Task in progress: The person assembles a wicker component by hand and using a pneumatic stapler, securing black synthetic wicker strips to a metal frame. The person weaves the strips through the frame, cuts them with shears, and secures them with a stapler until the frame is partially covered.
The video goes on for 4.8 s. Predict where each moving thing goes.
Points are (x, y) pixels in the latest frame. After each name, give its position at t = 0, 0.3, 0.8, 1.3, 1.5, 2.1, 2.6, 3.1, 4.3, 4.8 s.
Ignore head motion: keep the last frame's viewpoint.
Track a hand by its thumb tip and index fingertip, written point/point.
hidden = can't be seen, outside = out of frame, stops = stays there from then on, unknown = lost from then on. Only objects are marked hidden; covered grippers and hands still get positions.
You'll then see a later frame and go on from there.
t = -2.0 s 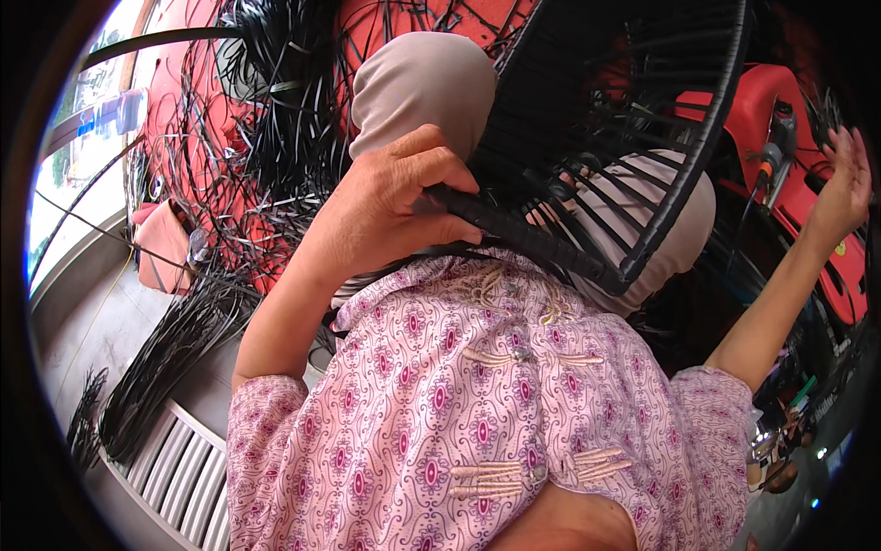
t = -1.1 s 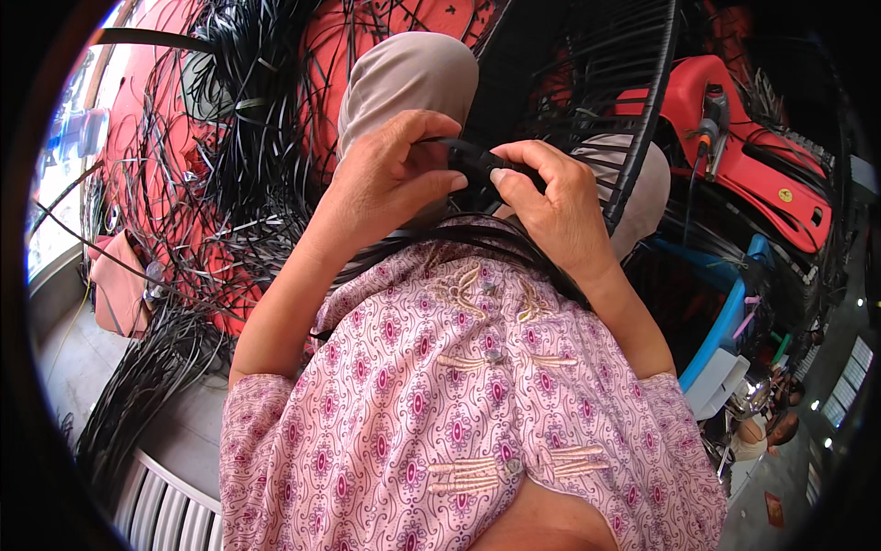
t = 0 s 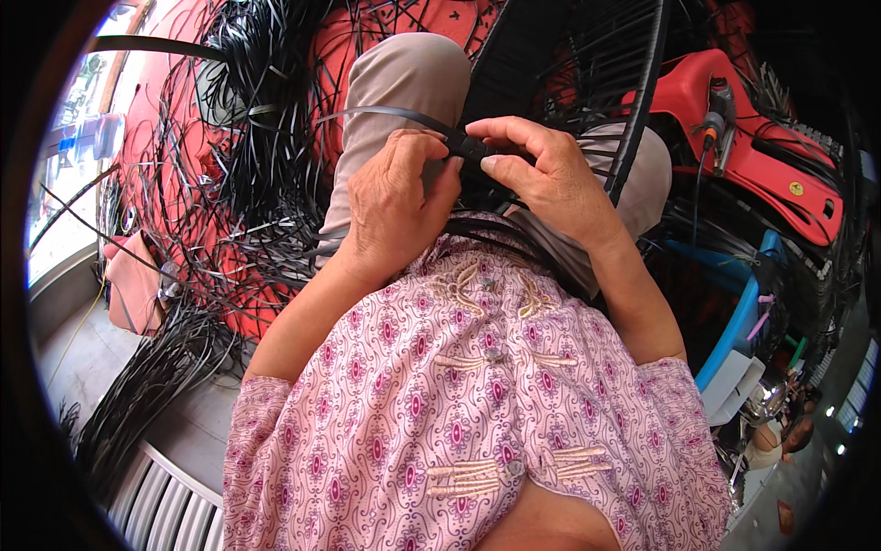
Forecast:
black wicker-covered metal frame: (564, 90) (562, 76) (589, 94) (588, 118) (588, 118) (591, 113) (588, 113) (575, 112) (570, 116) (584, 134)
short black wicker strip: (399, 114) (392, 114) (593, 196) (593, 209) (592, 206) (601, 206) (577, 196) (581, 196) (587, 218) (582, 222)
left hand: (453, 164)/(437, 146) (427, 138)/(432, 138) (591, 180)/(592, 154) (585, 201)/(575, 207) (582, 199)/(573, 204) (589, 204)/(575, 210) (564, 185)/(549, 189) (568, 197)/(565, 197) (568, 212)/(557, 206) (564, 220)/(551, 209)
right hand: (490, 162)/(478, 131) (486, 182)/(481, 134) (592, 237)/(600, 197) (608, 244)/(611, 210) (610, 245)/(612, 210) (603, 244)/(606, 207) (600, 245)/(604, 207) (608, 234)/(606, 212) (606, 223)/(612, 215) (596, 250)/(616, 227)

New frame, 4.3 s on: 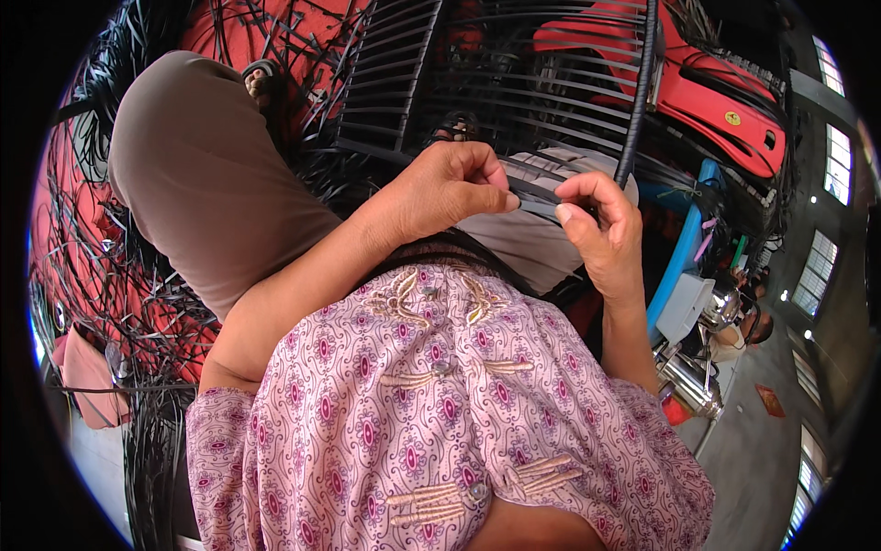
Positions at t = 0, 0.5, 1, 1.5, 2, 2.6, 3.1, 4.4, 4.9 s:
black wicker-covered metal frame: (502, 85) (520, 104) (520, 111) (531, 112) (534, 113) (518, 104) (514, 103) (520, 99) (491, 85)
gray pneumatic stapler: (655, 58) (655, 58) (655, 58) (655, 58) (655, 58) (655, 58) hidden (703, 75) (791, 150)
short black wicker strip: (537, 207) (532, 212) (543, 214) (576, 241) (548, 226) (538, 208) (540, 211) (540, 221) (544, 187)
left hand: (513, 202)/(499, 196) (511, 212)/(494, 202) (516, 205)/(500, 204) (563, 290)/(552, 276) (519, 234)/(493, 251) (518, 197)/(485, 207) (518, 197)/(497, 199) (517, 208)/(500, 197) (519, 184)/(501, 177)
right hand: (561, 211)/(565, 198) (555, 246)/(572, 212) (547, 244)/(573, 209) (542, 235)/(564, 205) (545, 228)/(568, 201) (547, 232)/(569, 203) (549, 236)/(570, 205) (696, 59)/(699, 63) (823, 211)/(802, 193)

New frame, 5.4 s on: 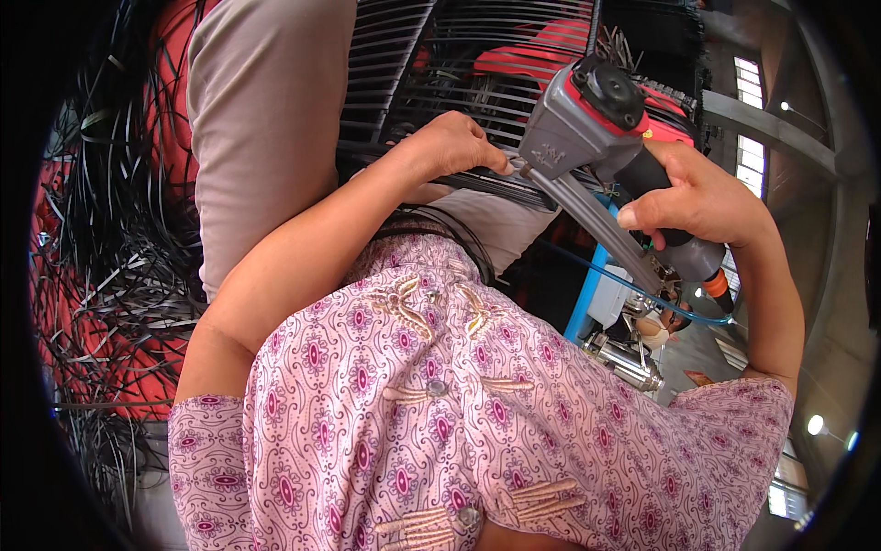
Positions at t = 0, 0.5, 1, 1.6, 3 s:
black wicker-covered metal frame: (461, 76) (467, 72) (472, 69) (476, 66) (532, 48)
gray pneumatic stapler: (606, 158) (597, 149) (583, 145) (578, 143) (611, 101)
left hand: (503, 170)/(483, 164) (513, 171)/(489, 160) (509, 173)/(511, 150) (524, 165)/(528, 149) (464, 191)/(452, 174)
right hand: (629, 223)/(605, 186) (614, 198)/(612, 180) (600, 193)/(611, 182) (596, 190)/(605, 175) (622, 90)/(622, 92)

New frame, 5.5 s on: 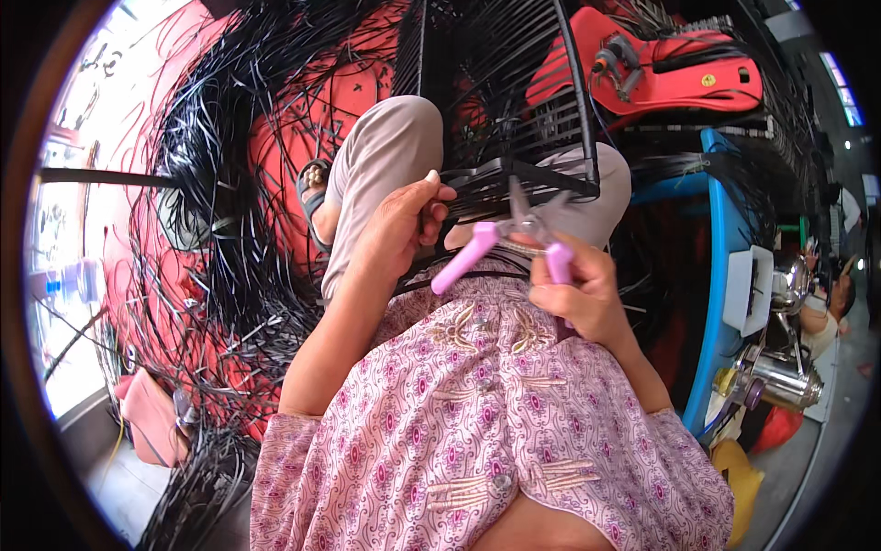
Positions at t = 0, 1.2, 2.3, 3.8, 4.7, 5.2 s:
black wicker-covered metal frame: (502, 90) (483, 84) (504, 26) (524, 20) (508, 35) (480, 29)
pink-handled shears: (512, 241) (495, 226) (531, 210) (631, 212) (618, 88) (543, 68)
short black wicker strip: (452, 179) (468, 136) hidden hidden hidden hidden
left hand: (431, 175)/(448, 199) (448, 122)/(459, 142) (328, 148)/(309, 126) (518, 148)/(503, 159) (453, 157)/(448, 177) (406, 156)/(408, 180)
right hand: (532, 294)/(515, 237) (483, 221)/(460, 227) (527, 260)/(512, 192) (652, 211)/(637, 186) (630, 74)/(601, 82) (549, 40)/(539, 63)

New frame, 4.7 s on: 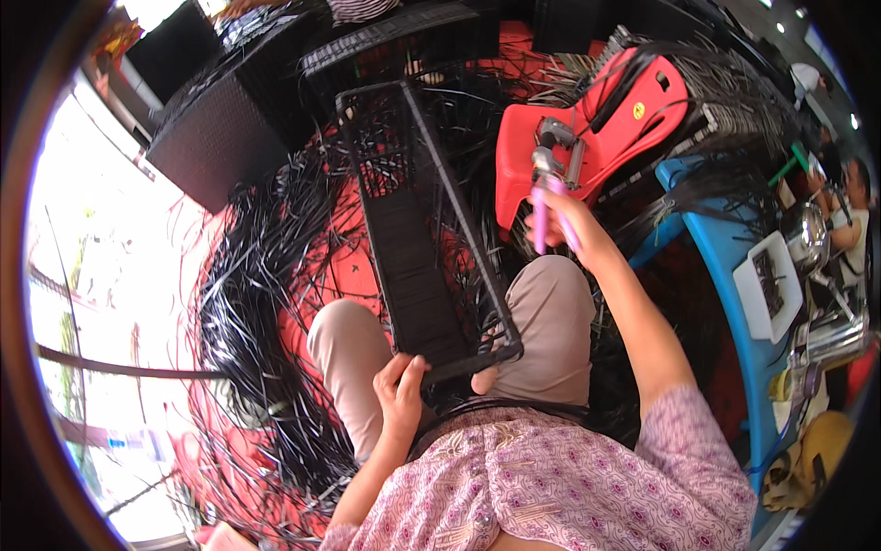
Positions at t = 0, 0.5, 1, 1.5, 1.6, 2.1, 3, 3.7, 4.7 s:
black wicker-covered metal frame: (420, 234) (400, 234) (407, 236) (407, 254) (410, 262) (414, 292) (406, 307) (441, 224) (443, 131)
pink-handled shears: (549, 204) (491, 201) (536, 199) (723, 188) (725, 201) (719, 224) stops
left hand: (419, 358)/(423, 371) (385, 368)/(396, 381) (372, 366)/(386, 382) (369, 363)/(382, 374) (372, 358)/(389, 367) (323, 360)/(362, 340) (397, 357)/(404, 354) (411, 351)/(417, 348) (366, 324)/(374, 317)
right hand: (547, 194)/(532, 208) (484, 173)/(486, 198) (530, 189)/(532, 204) (706, 178)/(715, 180) (719, 181)/(740, 189) (476, 321)/(475, 278) (477, 354)/(482, 327) (423, 100)/(434, 90) outside

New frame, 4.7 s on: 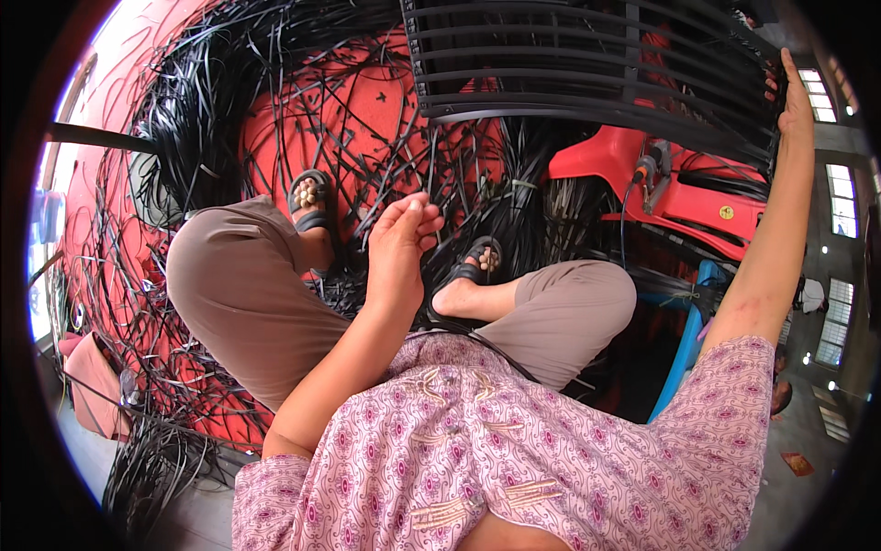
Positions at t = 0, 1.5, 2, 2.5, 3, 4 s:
black wicker-covered metal frame: (599, 62) outside (488, 14) (430, 106) (476, 212) (473, 228)
right hand: (781, 49)/(771, 59) (772, 126)/(732, 115) (656, 250)/(626, 247) (492, 261)/(493, 257) (509, 366)/(538, 351) (473, 370)/(500, 375)

